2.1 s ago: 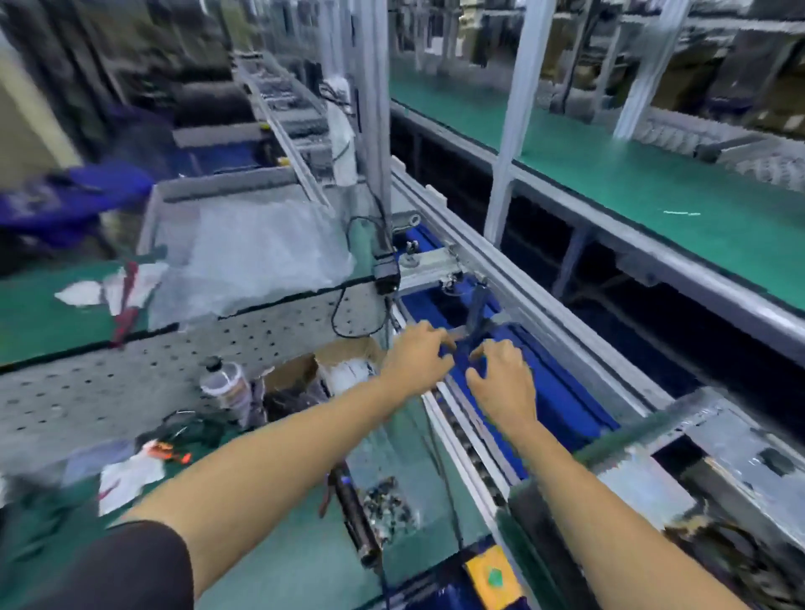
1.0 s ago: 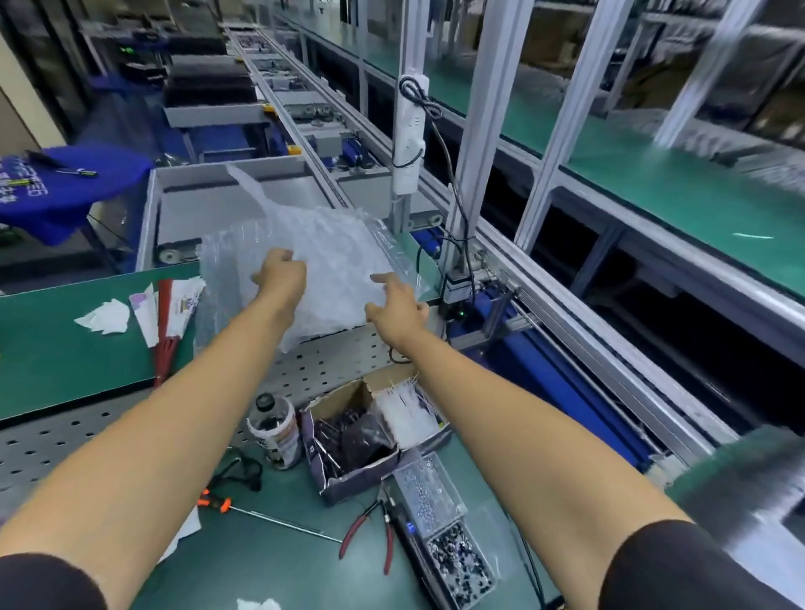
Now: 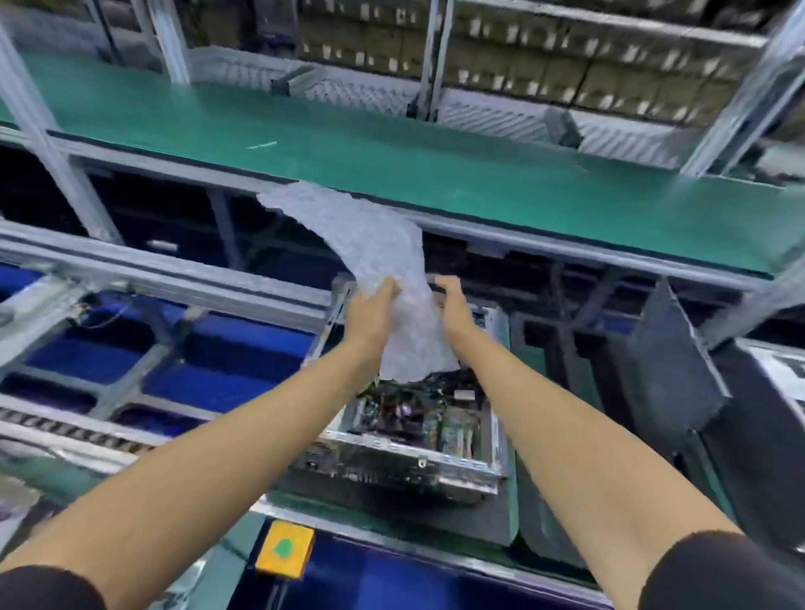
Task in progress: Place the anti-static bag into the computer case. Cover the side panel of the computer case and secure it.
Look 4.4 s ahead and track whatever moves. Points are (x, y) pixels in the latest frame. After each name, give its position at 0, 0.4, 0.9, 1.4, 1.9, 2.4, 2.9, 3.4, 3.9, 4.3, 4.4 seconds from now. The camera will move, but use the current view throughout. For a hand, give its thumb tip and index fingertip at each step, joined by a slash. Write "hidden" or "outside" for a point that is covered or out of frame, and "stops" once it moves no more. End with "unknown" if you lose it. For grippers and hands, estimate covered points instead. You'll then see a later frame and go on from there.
translucent anti-static bag: (384, 264) (417, 366) (400, 375) (400, 398) (396, 399) (401, 403) (409, 405) (398, 383) stops
dark grey side panel: (673, 365) (673, 365) (673, 365) (673, 365) (673, 365) (673, 365) (673, 365) (673, 365) (673, 338) stops
small clear bag of screws: hidden (519, 388) (519, 388) (519, 388) (519, 388) (519, 388) (527, 389) (534, 389) (528, 405) (549, 409) hidden
left hand: (395, 286)/(397, 293) (381, 379)/(360, 336) (394, 405)/(406, 381) (377, 422)/(395, 373) (385, 415)/(388, 354) (383, 424)/(393, 350) (418, 414)/(419, 360) (547, 394)/(535, 344) (530, 408)/(527, 380) (548, 410)/(550, 388) (553, 417)/(558, 392)
right hand: (431, 283)/(418, 288) (458, 366)/(472, 332) (413, 417)/(411, 379) (414, 428)/(416, 380) (400, 414)/(419, 365) (412, 393)/(421, 355) (522, 364)/(523, 352) (654, 359)/(673, 330) (674, 367)/(692, 343) (671, 365)/(689, 344) (678, 366)/(691, 341)

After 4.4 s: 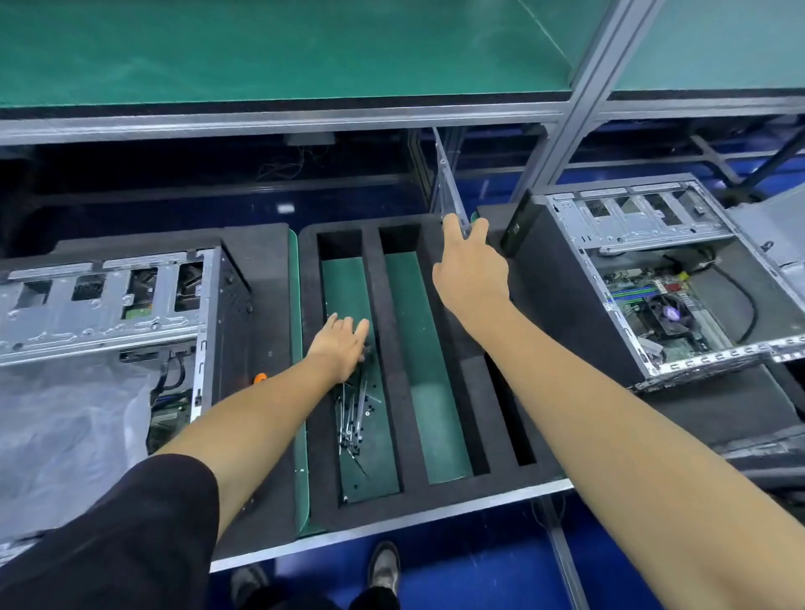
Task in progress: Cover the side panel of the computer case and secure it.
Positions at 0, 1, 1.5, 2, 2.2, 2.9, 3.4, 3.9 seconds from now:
dark grey side panel: (455, 214) (461, 238) (469, 216) (243, 197) (38, 276) (45, 407) (52, 405) (65, 402)
left hand: (356, 352)/(358, 320) (497, 208)/(482, 243) (483, 199)/(465, 199) (172, 235)/(158, 234) (51, 381)/outside (51, 567)/(91, 595) outside outside
right hand: (448, 263)/(458, 224) (503, 237)/(475, 245) (509, 250)/(511, 268) (282, 265)/(308, 270) (123, 363)/(131, 351) (173, 439)/(190, 426) (103, 462)/(121, 399) (112, 476)/(119, 407)

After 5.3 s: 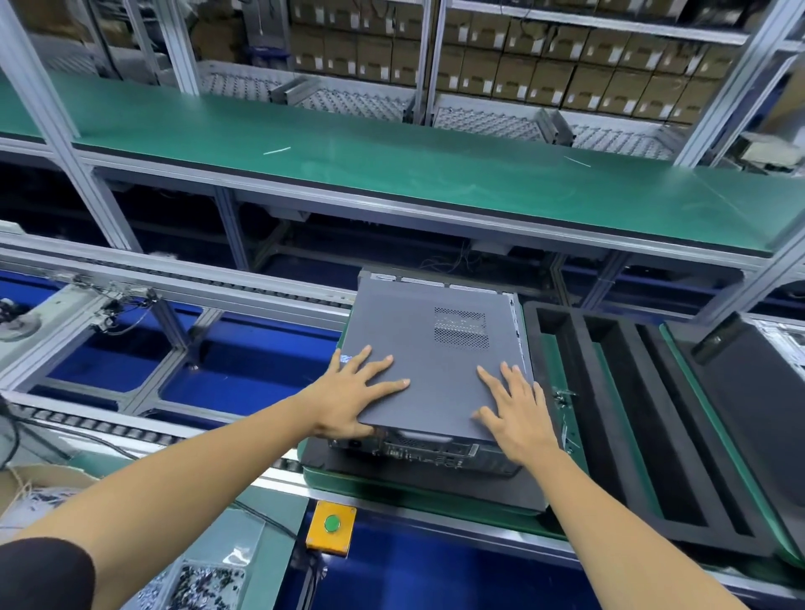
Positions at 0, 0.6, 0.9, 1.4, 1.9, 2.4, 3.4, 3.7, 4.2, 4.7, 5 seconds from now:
dark grey side panel: (431, 356) (433, 350) (431, 350) (434, 351) (433, 353) (434, 350) (435, 341) (437, 324) (437, 322) (430, 324) (419, 327)
desktop computer case: (429, 375) (429, 375) (429, 375) (429, 375) (429, 375) (429, 375) (433, 363) (435, 347) (434, 344) (424, 345) (410, 340)
left hand: (381, 430)/(405, 376) (371, 414)/(403, 370) (368, 416)/(402, 372) (370, 415)/(403, 374) (373, 425)/(400, 382) (391, 438)/(406, 375) (377, 406)/(355, 343) (382, 380)/(360, 333) (378, 376)/(373, 337) (492, 355)/(485, 341) (532, 355)/(529, 342)
right hand: (478, 406)/(482, 366) (480, 432)/(464, 381) (478, 435)/(466, 387) (479, 435)/(467, 387) (474, 443)/(463, 394) (476, 437)/(475, 382) (492, 425)/(509, 376) (490, 403)/(508, 358) (498, 402)/(506, 359) (532, 435)/(520, 418) (523, 431)/(511, 406)

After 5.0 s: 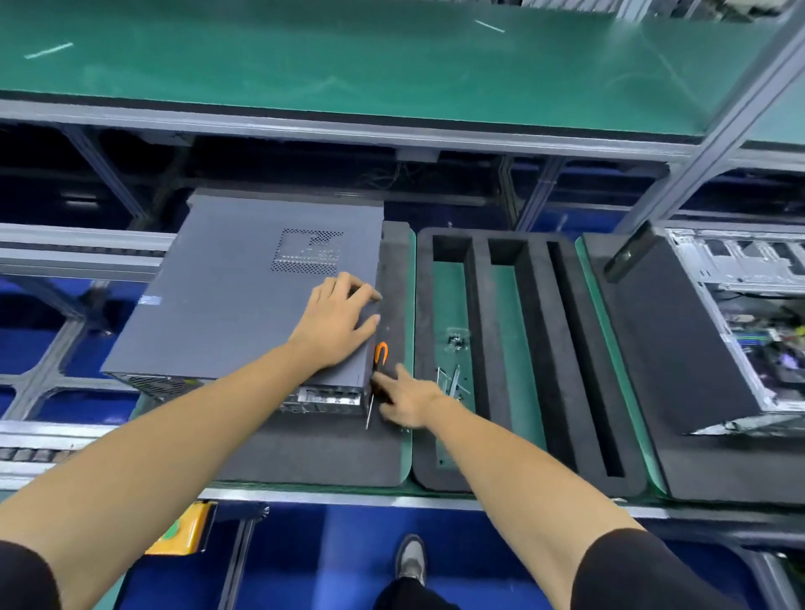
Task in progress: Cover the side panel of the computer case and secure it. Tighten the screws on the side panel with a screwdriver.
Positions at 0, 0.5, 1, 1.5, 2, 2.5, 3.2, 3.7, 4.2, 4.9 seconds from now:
orange and black screwdriver: (376, 375) (388, 375) (490, 341) (489, 343) (489, 342) (489, 343) (489, 343) (484, 349) (452, 322) (292, 404)
small screw: hidden hidden hidden hidden hidden hidden hidden (445, 363) (384, 357) (265, 345)
left hand: (375, 318)/(375, 301) (375, 317)/(379, 312) (441, 342)/(435, 341) (445, 398)/(442, 392) (451, 389)/(451, 385) (448, 408)/(456, 407) (449, 408)/(449, 409) (439, 348)/(437, 351) (373, 306)/(381, 314) (260, 338)/(267, 338)
right hand: (382, 400)/(376, 369) (374, 378)/(375, 359) (483, 316)/(488, 321) (482, 346)/(489, 341) (484, 346)/(490, 339) (483, 346)/(490, 339) (481, 344)/(490, 339) (488, 338)/(497, 338) (471, 336)/(486, 339) (330, 415)/(334, 419)

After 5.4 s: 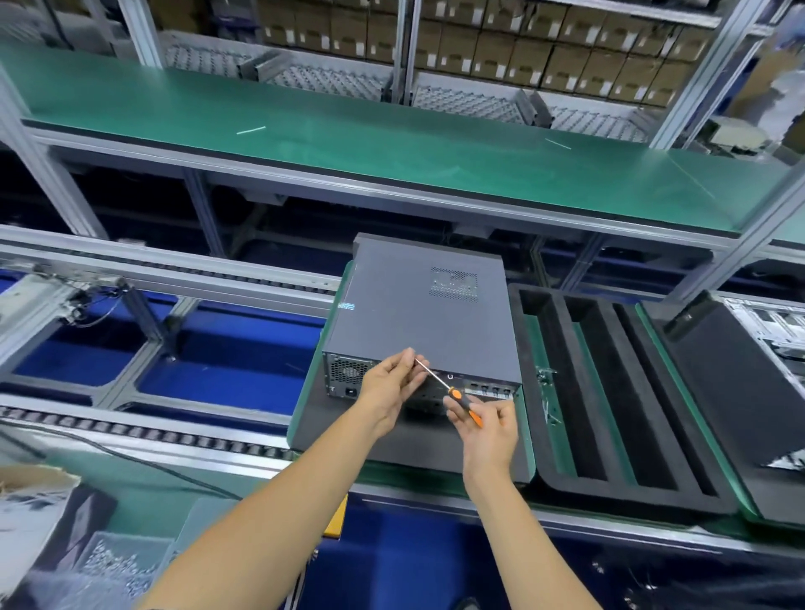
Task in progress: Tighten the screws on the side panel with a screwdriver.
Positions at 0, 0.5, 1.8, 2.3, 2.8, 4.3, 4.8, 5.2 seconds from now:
orange and black screwdriver: (454, 394) (418, 400) (392, 413) (392, 410) (392, 417) (375, 409) stops
small screw: (415, 358) (384, 366) (363, 371) (363, 374) (373, 374) (378, 371) (379, 372) (379, 363)
left hand: (412, 354)/(418, 356) (384, 361)/(389, 361) (359, 371)/(368, 375) (358, 372)/(364, 378) (372, 371)/(384, 375) (375, 362)/(385, 373) (378, 364)/(386, 376) (372, 371)/(379, 383)
right hand: (468, 408)/(481, 412) (433, 419)/(433, 424) (402, 435)/(406, 443) (406, 431)/(409, 436) (398, 453)/(402, 447) (362, 438)/(369, 434) (365, 426)/(367, 427) (365, 418)/(362, 425)

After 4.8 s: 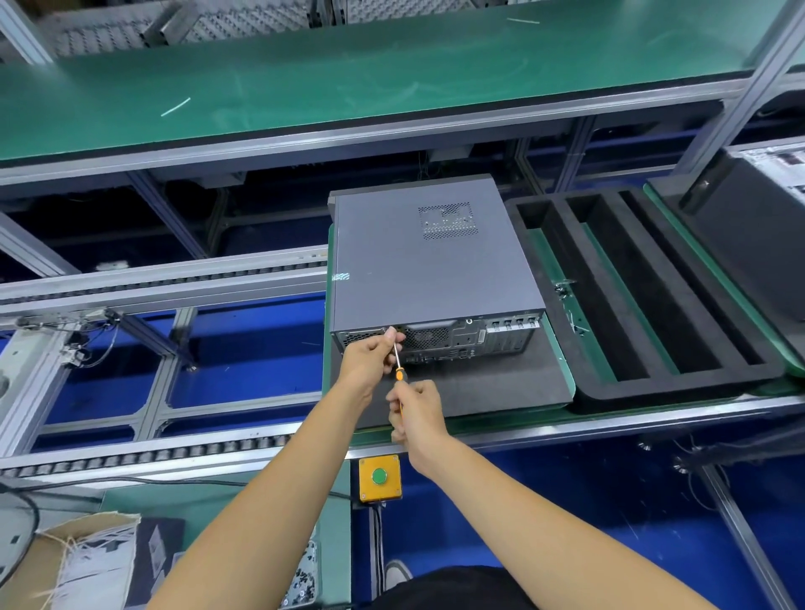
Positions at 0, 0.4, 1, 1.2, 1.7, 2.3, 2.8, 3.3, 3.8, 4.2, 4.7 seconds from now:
right hand: (395, 396)/(398, 396) (394, 387)/(392, 395) (392, 395)/(394, 398) (392, 390)/(383, 400) (394, 391)/(379, 399) (392, 392)/(396, 397) (384, 397)/(391, 396) (390, 394)/(392, 397) (392, 395)/(391, 397) (394, 391)/(391, 397) (398, 387)/(383, 396)

